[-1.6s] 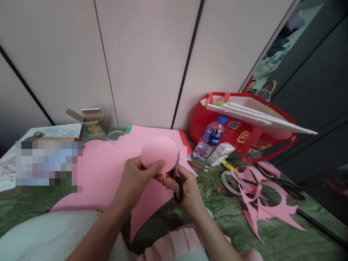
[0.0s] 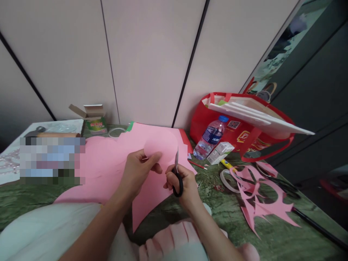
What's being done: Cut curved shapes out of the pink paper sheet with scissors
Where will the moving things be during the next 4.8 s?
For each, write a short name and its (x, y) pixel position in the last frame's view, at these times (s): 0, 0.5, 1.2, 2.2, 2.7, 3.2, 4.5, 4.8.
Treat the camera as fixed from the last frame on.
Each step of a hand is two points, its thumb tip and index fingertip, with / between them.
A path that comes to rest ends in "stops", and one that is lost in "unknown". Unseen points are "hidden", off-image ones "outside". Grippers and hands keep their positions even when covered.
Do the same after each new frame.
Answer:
black-handled scissors: (177, 172) (185, 169) (182, 168) (185, 168) (186, 167) (173, 182) (173, 176) (173, 176)
pink paper oval: (161, 149) (155, 147) (153, 144) (152, 146) (151, 161) hidden (144, 187) (144, 187)
large pink paper sheet: (153, 185) (153, 185) (162, 180) (163, 179) (167, 180) (156, 184) (156, 146) (153, 151)
left hand: (162, 153)/(160, 161) (158, 153)/(154, 161) (155, 150)/(151, 157) (156, 152)/(152, 156) (166, 162)/(161, 166) unknown
right hand: (165, 172)/(167, 176) (174, 164)/(176, 173) (173, 163)/(175, 172) (175, 163)/(177, 171) (176, 163)/(177, 171) (163, 181)/(167, 160) (159, 178)/(162, 176) (155, 178)/(163, 173)

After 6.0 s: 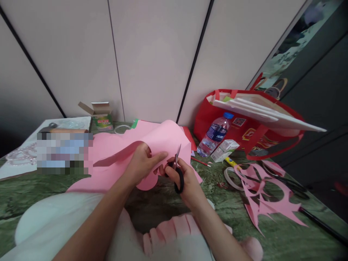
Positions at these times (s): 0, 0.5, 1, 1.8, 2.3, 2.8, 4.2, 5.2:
black-handled scissors: (176, 167) (178, 166) (180, 165) (183, 163) stops
large pink paper sheet: (158, 141) (159, 137) (161, 136) (163, 135) (164, 136) (165, 137) (165, 136) (162, 133)
left hand: (169, 154)/(163, 167) (170, 153)/(156, 170) (172, 154)/(164, 171) (173, 157)/(169, 169) (175, 157)/(172, 168) (176, 159)/(171, 169) (175, 159)/(172, 169) (171, 157)/(170, 163)
right hand: (165, 166)/(167, 164) (167, 166)/(170, 162) (168, 164)/(172, 161) (170, 162)/(175, 161) (171, 163)/(175, 162) (172, 163)/(178, 159) (173, 164)/(176, 160) (168, 167)/(176, 161)

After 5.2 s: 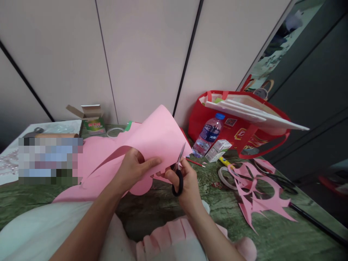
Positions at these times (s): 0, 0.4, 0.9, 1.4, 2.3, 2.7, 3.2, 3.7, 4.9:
left hand: (164, 161)/(163, 167) (164, 161)/(162, 166) (163, 160)/(159, 168) (163, 162)/(160, 172) (160, 163)/(154, 173) (160, 163)/(150, 173) (158, 164)/(149, 172) (155, 159)/(141, 153) (153, 160)/(134, 155)

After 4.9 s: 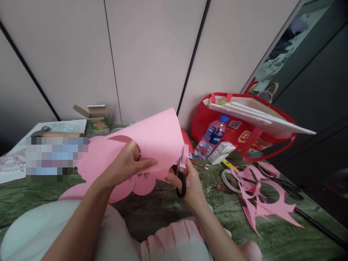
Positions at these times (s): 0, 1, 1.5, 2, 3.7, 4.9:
large pink paper sheet: (154, 139) (151, 140) (150, 141) (150, 141) (150, 147) (154, 144)
left hand: (158, 160)/(140, 155) (153, 159)/(134, 155) (150, 156)/(131, 154) (150, 157)/(131, 154) (163, 150)/(162, 152) (164, 155)/(161, 148)
right hand: (163, 177)/(175, 160) (162, 179)/(169, 168) (161, 181)/(170, 171) (162, 178)/(170, 172) (164, 170)/(163, 168) (162, 176)/(171, 176)

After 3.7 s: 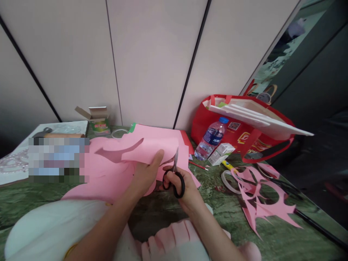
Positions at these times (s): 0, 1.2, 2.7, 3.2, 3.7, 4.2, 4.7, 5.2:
left hand: (164, 151)/(163, 153) (165, 156)/(162, 149) (162, 155)/(161, 154) (161, 154)/(159, 153) (161, 153)/(159, 148) (169, 159)/(166, 153) stops
right hand: (165, 171)/(164, 169) (163, 176)/(172, 176) (164, 175)/(169, 174) (163, 177)/(168, 176) (165, 176)/(167, 178) (164, 175)/(166, 171) (163, 176)/(170, 168) (163, 177)/(170, 170)

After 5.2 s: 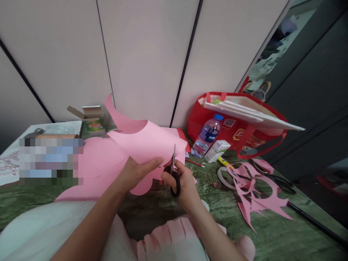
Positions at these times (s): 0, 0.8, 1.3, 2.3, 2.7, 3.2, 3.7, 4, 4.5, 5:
left hand: (162, 157)/(161, 152) (160, 156)/(157, 154) (159, 156)/(155, 155) (162, 155)/(160, 148) (163, 155)/(161, 146) (163, 156)/(160, 145) (162, 156)/(159, 145) (162, 155)/(159, 145) (160, 157)/(158, 146) (159, 157)/(156, 149)

